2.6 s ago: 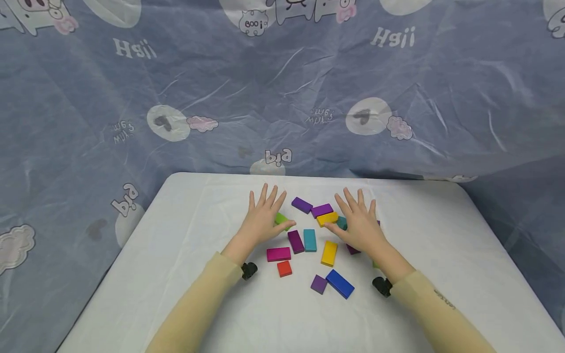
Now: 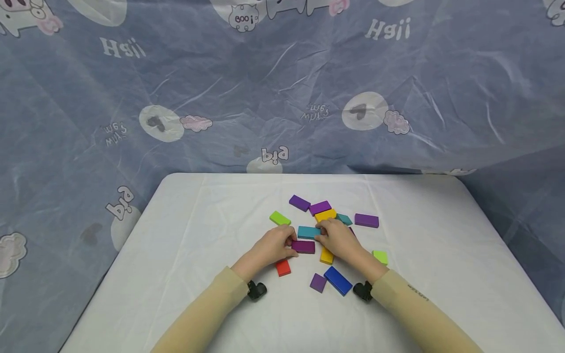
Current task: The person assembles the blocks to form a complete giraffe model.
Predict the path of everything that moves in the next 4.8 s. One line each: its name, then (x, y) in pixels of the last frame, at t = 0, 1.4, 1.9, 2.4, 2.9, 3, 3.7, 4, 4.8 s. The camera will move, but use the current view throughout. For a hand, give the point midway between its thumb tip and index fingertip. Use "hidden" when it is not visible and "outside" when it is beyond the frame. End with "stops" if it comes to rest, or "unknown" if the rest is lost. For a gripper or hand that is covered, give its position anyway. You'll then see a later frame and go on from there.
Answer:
yellow rectangular block: (327, 255) (327, 255) (327, 255) (327, 252) (331, 248) (332, 247) (328, 233) stops
right hand: (321, 233) (319, 233) (333, 240) (333, 249) (340, 248) (341, 247) (338, 235) stops

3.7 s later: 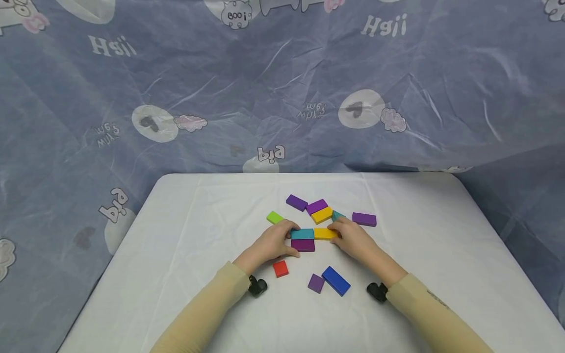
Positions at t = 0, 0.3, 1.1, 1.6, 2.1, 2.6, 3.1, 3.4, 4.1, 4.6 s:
blue rectangular block: (335, 280) (335, 280) (335, 280) (335, 280) (334, 278) (334, 276) (332, 251) (331, 249) (327, 246) (326, 246)
right hand: (336, 234) (336, 234) (335, 234) (342, 245) (341, 284) (341, 280) (339, 252) (338, 250) (333, 243) (334, 241)

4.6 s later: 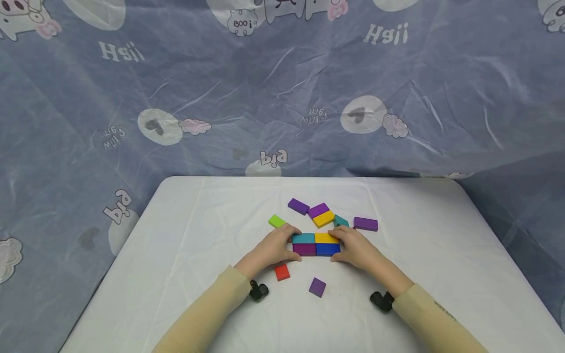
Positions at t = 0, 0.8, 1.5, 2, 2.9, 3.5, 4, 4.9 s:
plum rectangular block: (305, 249) (305, 258) stops
magenta rectangular block: hidden hidden hidden hidden (269, 257) (277, 276) (290, 287) (300, 284)
red square block: (282, 273) (282, 273) (282, 273) (282, 273) (282, 273) (289, 282) (302, 293) (312, 293)
left hand: (309, 246) (310, 255) (310, 258) (311, 258) (275, 258) (288, 280) (298, 290) (308, 287)
right hand: (335, 245) (337, 254) stops

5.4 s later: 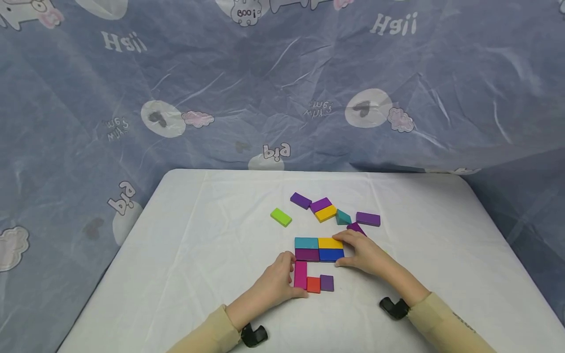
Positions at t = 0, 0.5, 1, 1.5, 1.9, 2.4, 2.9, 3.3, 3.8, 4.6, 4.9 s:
red square block: (313, 284) (314, 284) (316, 288) (299, 303) (299, 301) stops
left hand: (309, 279) (326, 286) (328, 290) (310, 307) (309, 306) (310, 302) (305, 245) (308, 246) (309, 248) unknown

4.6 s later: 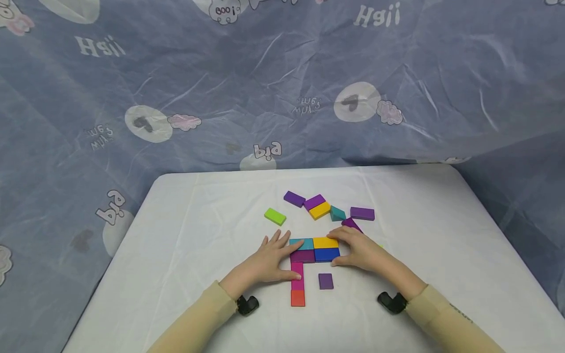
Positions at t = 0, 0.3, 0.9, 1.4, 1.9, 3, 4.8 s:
plum rectangular block: (351, 225) (351, 225) (354, 232) (348, 232) (345, 235) (347, 282) (336, 279)
right hand: (336, 250) (335, 250) (346, 235) (355, 231) (351, 236) (351, 285) (331, 284)

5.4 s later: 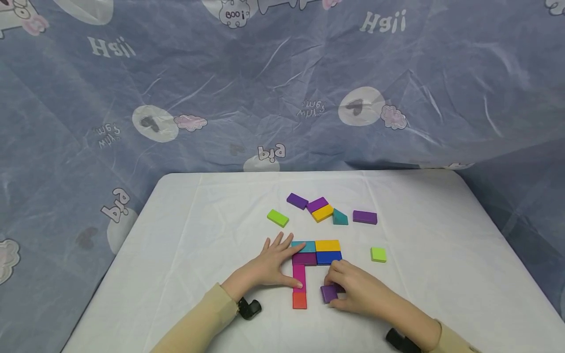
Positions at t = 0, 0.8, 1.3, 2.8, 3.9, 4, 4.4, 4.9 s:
purple square block: (329, 293) (344, 303) stops
teal triangular block: (340, 218) (340, 218) (340, 218) (340, 218) (340, 218) (343, 212) (347, 204) (349, 203)
right hand: (334, 297) (350, 308) (350, 306) unknown

